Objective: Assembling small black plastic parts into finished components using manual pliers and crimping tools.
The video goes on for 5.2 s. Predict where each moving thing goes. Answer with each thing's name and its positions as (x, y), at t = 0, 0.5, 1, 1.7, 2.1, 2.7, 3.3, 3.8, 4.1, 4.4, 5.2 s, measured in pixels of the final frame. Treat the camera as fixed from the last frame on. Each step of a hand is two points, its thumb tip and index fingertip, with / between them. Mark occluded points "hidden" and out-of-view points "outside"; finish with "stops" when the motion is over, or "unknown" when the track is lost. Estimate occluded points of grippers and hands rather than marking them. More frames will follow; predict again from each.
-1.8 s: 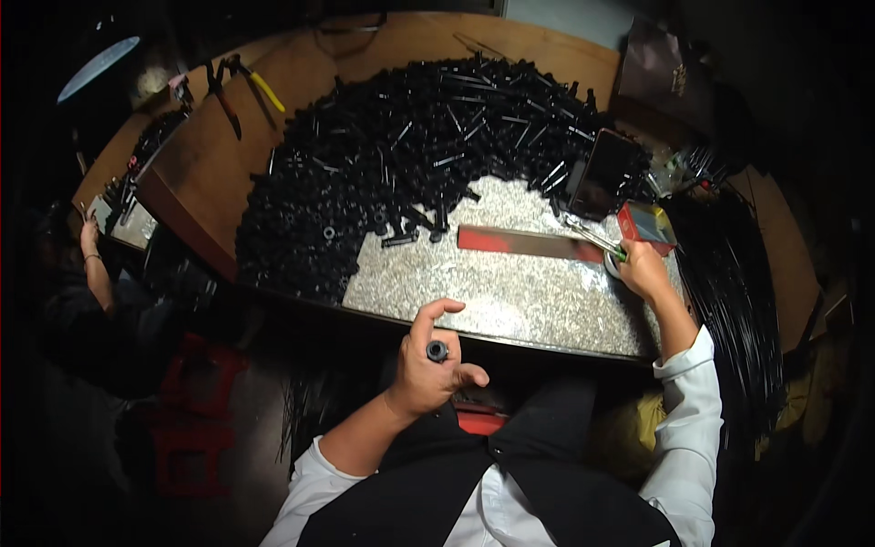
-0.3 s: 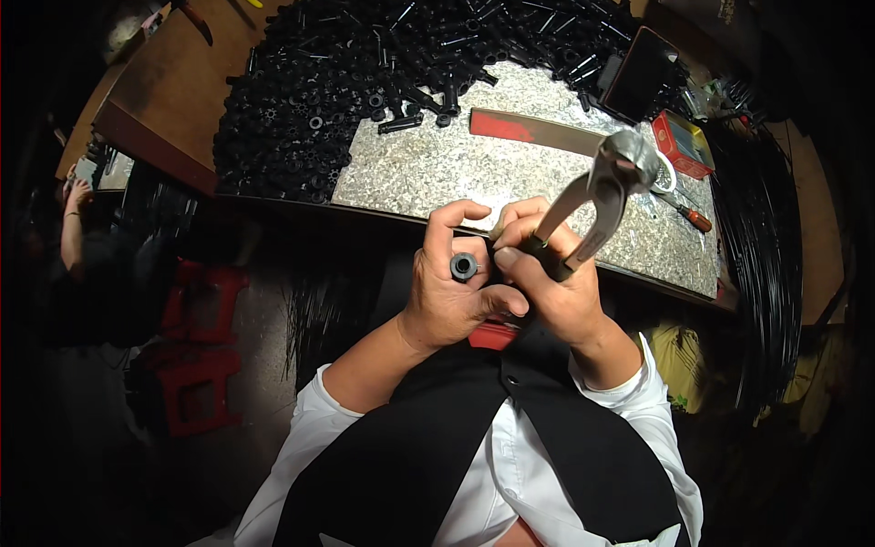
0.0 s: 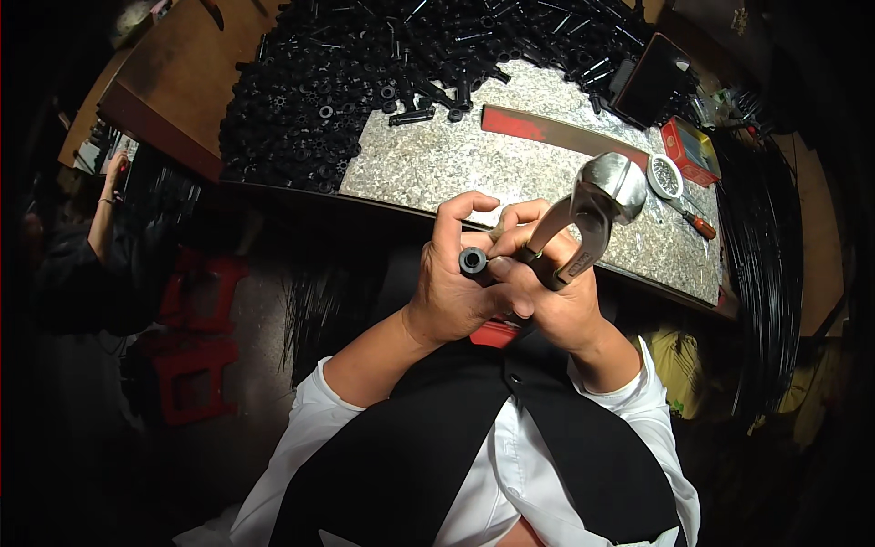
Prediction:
green-handled end-cutting pliers: (585, 226) (582, 254) (519, 208) (532, 273) (539, 264) (547, 266) (555, 273) (542, 287) (553, 276) (621, 221) (653, 231)
black plastic runner with attached ribs: (472, 260) (466, 258) (466, 256) (451, 238) (459, 242) (472, 248) (460, 245) (455, 258) (444, 243) (73, 173) (333, 246)
left hand: (532, 316)/(487, 201) (537, 294)/(479, 198) (529, 309)/(483, 200) (523, 300)/(478, 201) (532, 273)/(488, 211) (539, 273)/(499, 218) (534, 292)/(491, 213) (518, 279)/(494, 225) (500, 252)/(474, 194) (68, 190)/(101, 123) (346, 243)/(337, 241)
right hand: (498, 268)/(495, 257) (492, 278)/(490, 264) (490, 269)/(501, 249) (589, 306)/(567, 240) (582, 288)/(575, 227) (598, 276)/(591, 225) (597, 294)/(586, 233) (590, 307)/(565, 256) (589, 321)/(579, 251) (614, 255)/(635, 209) (757, 241)/(759, 240)

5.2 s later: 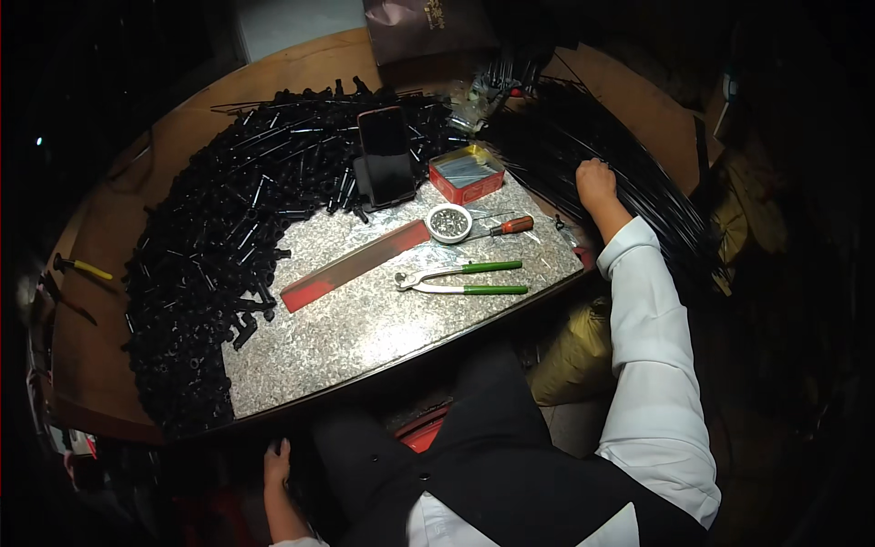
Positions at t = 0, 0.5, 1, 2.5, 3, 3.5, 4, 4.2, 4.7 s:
black plastic runner with attached ribs: (278, 446) (287, 441) (300, 441) hidden hidden hidden hidden hidden hidden
bundle of black umbrella ribs: hidden hidden (589, 95) (461, 115) (355, 155) (344, 151) (274, 245) (252, 270) (266, 302)
left hand: (284, 439)/(279, 440) (297, 433)/(291, 435) (312, 440)/(300, 431) (470, 338)/(461, 293) (343, 295)/(343, 271) (361, 356)/(373, 344) (353, 337)/(315, 315) (322, 319)/(182, 330) (228, 260)/(198, 243)
right hand: (587, 174)/(589, 170) (604, 153)/(609, 156) (601, 122)/(609, 127) (460, 130)/(460, 148) (386, 184)/(389, 201) (404, 195)/(413, 193) (354, 278)/(365, 283) (343, 305)/(357, 305) (358, 356)/(355, 329)

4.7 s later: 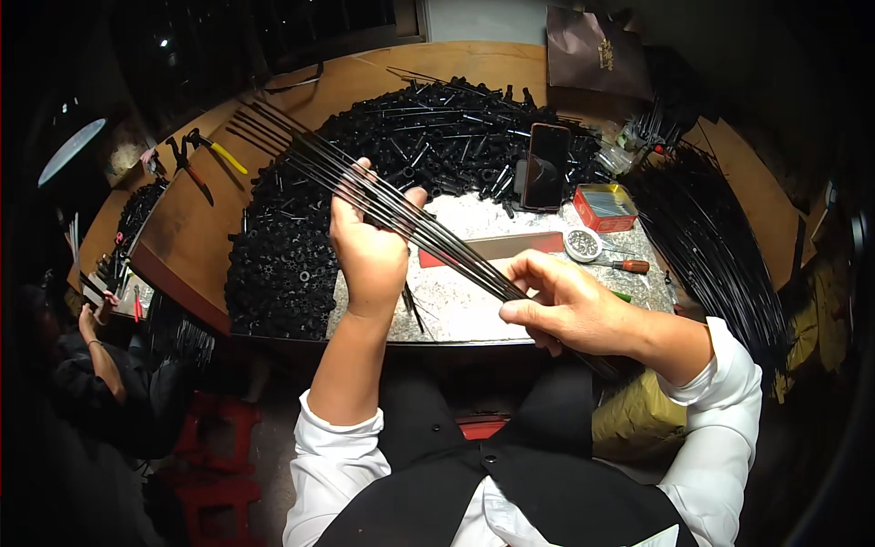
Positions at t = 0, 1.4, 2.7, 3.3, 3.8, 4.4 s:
bundle of black umbrella ribs: (437, 239) (467, 286) (471, 286) (469, 287) (470, 281) hidden
left hand: (410, 193)/(388, 168) (486, 371)/(489, 312) (485, 359)/(489, 297) stops
right hand: (504, 311)/(503, 291) (488, 379)/(484, 363) (614, 205)/(611, 202) (614, 187)/(610, 180) (513, 229)/(504, 225) (513, 231)/(506, 226)

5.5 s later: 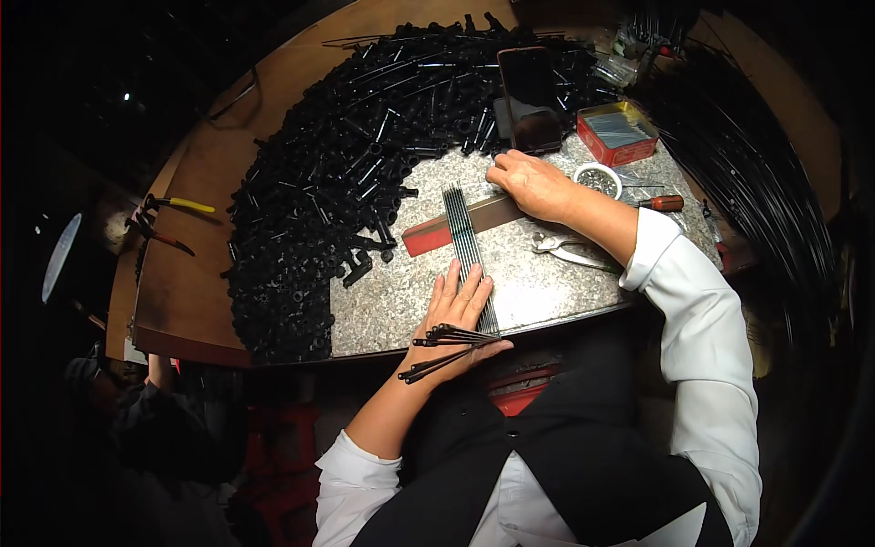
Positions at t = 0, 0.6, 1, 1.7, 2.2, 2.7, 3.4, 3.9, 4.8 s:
right hand: (505, 184)/(498, 180) (501, 178)/(487, 175) (494, 182)/(489, 180) (487, 187)/(466, 180) (629, 116)/(626, 119) (618, 117)/(608, 109) (506, 177)/(492, 171) (502, 178)/(488, 173) (495, 180)/(473, 172)

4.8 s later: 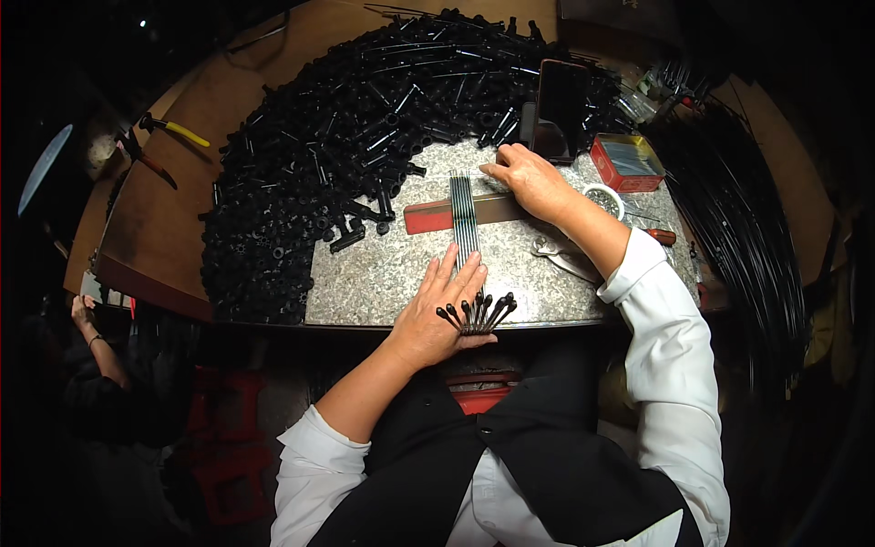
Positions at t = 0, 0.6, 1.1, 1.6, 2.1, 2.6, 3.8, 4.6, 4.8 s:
bundle of black umbrella ribs: hidden (464, 247) (465, 247) (471, 248) (468, 250) (465, 252) (469, 315) (494, 324) (479, 320)
right hand: (506, 177)/(486, 165) (512, 178)/(484, 165) (503, 177)/(478, 164) (592, 132)/(574, 118) (641, 153)/(637, 153) (644, 155)/(637, 149) (598, 304)/(567, 289) (604, 311)/(597, 297) (601, 309)/(590, 290)

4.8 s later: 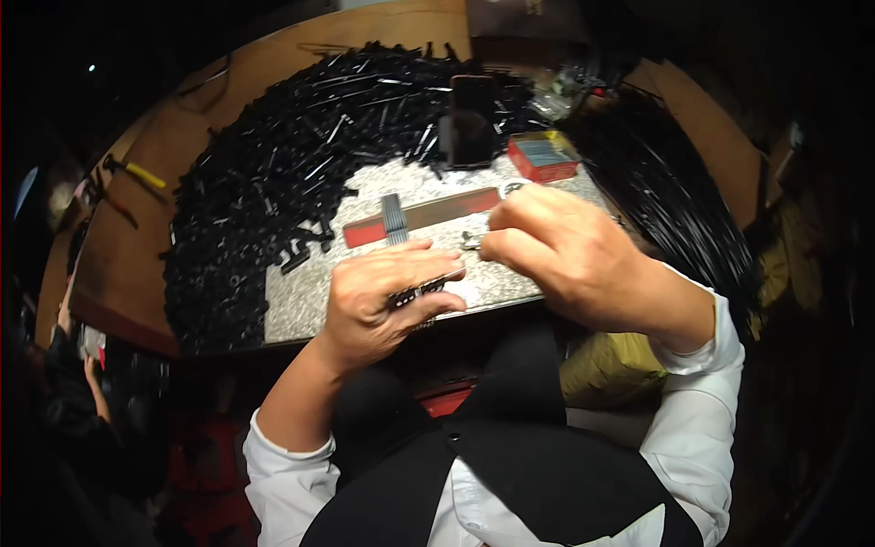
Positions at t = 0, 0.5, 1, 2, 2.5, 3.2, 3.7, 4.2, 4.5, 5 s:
bundle of black umbrella ribs: (410, 290) (411, 289) (428, 301) (422, 272) (413, 292) (455, 255) (456, 280) (442, 343) (441, 342) (449, 336)
short thin metal wire: hidden (467, 257) (425, 295) (463, 345) (512, 312) (468, 283) hidden hidden hidden hidden
left hand: (465, 305)/(460, 269) (465, 307)/(464, 261) (478, 331)/(478, 276) (415, 218)/(419, 229) (343, 281)/(362, 273) (387, 279)/(372, 235) (447, 305)/(447, 248) (303, 201)/(293, 197) (289, 207)/(281, 203) (325, 227)/(334, 218)
right hand: (513, 260)/(497, 244) (510, 260)/(491, 245) (457, 294)/(426, 256) unknown

